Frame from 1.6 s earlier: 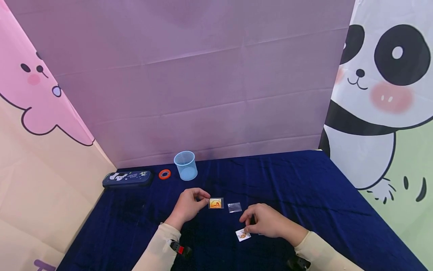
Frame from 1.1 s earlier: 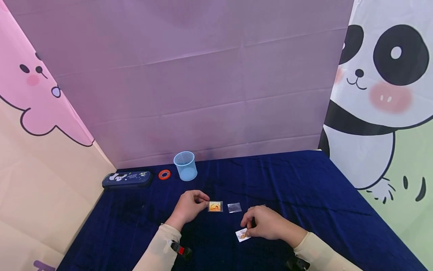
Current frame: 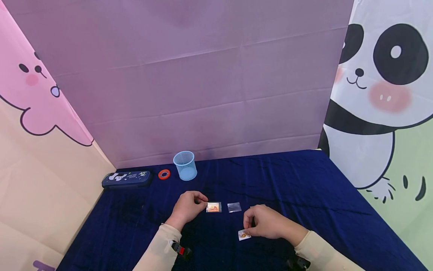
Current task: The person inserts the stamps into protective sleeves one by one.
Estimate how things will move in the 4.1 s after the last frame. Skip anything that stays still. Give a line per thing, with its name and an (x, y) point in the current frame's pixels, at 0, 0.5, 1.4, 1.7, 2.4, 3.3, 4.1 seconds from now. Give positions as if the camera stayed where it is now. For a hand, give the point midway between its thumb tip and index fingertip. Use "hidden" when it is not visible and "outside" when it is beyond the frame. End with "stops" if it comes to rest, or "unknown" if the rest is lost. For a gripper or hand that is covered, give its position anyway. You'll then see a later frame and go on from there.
white stamp with brown picture: (244, 234) (244, 229) (252, 208) (259, 198) (264, 191) (263, 192) (259, 190)
clear plastic sleeve: (234, 207) (234, 207) (234, 207) (234, 207) (234, 207) (236, 208) (223, 193)
left hand: (216, 200) (216, 199) (226, 197) (231, 197) (241, 201) (243, 201) (231, 190)
right hand: (253, 228) (253, 224) (262, 203) (267, 194) (273, 187) (273, 188) (269, 187)

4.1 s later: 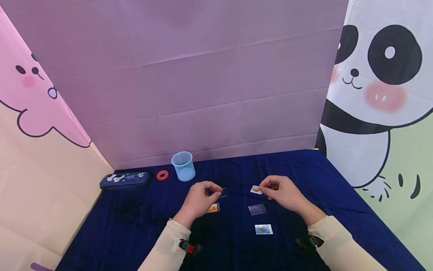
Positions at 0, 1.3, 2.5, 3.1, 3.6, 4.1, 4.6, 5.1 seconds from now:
white stamp with brown picture: (257, 190) (238, 185) (233, 188) (231, 190) stops
right hand: (267, 187) (248, 180) (244, 184) (242, 185) stops

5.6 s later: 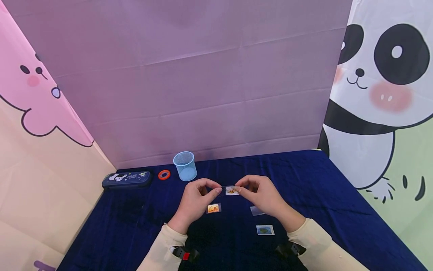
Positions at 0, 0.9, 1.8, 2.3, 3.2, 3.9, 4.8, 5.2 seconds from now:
right hand: (243, 186) (243, 188) (243, 188) (242, 190) (242, 190) (243, 190) (255, 197) (264, 202)

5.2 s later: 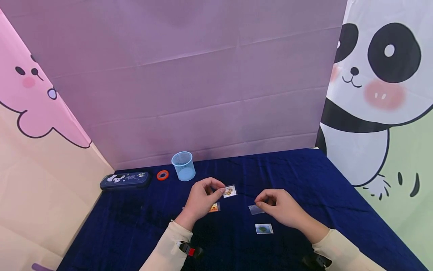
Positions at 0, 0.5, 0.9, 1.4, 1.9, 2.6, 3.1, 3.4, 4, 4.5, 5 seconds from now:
white stamp with brown picture: (229, 191) (230, 193) (231, 196) (232, 200) (232, 204) (232, 205) stops
clear plastic sleeve: (229, 191) (230, 193) (231, 196) (232, 200) (232, 204) (232, 205) stops
blue and green stamp: (264, 228) (264, 228) (264, 228) (264, 228) (264, 229) (265, 228) (265, 219) (271, 208) (278, 199) (285, 193) (284, 193)
left hand: (232, 186) (233, 188) (233, 190) (236, 193) (236, 197) (236, 200) (237, 199) (238, 199) (244, 200) (258, 201) (267, 206)
right hand: (263, 201) (270, 205) (271, 210) (271, 217) (272, 223) (274, 223) (276, 215) (280, 206) (288, 198) (294, 190) (294, 190)

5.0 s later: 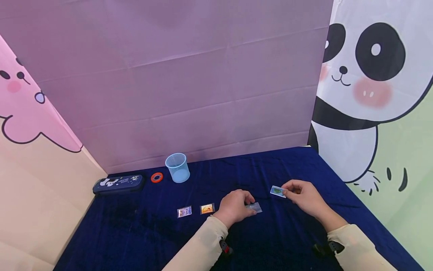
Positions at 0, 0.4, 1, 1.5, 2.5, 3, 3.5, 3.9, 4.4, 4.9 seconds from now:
blue and green stamp: (278, 192) (278, 192) (275, 193) (268, 190) (238, 186) (231, 186) stops
clear plastic sleeve: (254, 209) (254, 208) (248, 201) (235, 191) (215, 186) (211, 186) (212, 187) (212, 185) (216, 187) (216, 188)
left hand: (261, 205) (262, 205) (255, 197) (241, 189) (220, 185) (217, 184) (217, 185) (218, 185) (221, 187) (221, 187)
right hand: (288, 188) (287, 188) (284, 189) (276, 186) (248, 182) (241, 182) stops

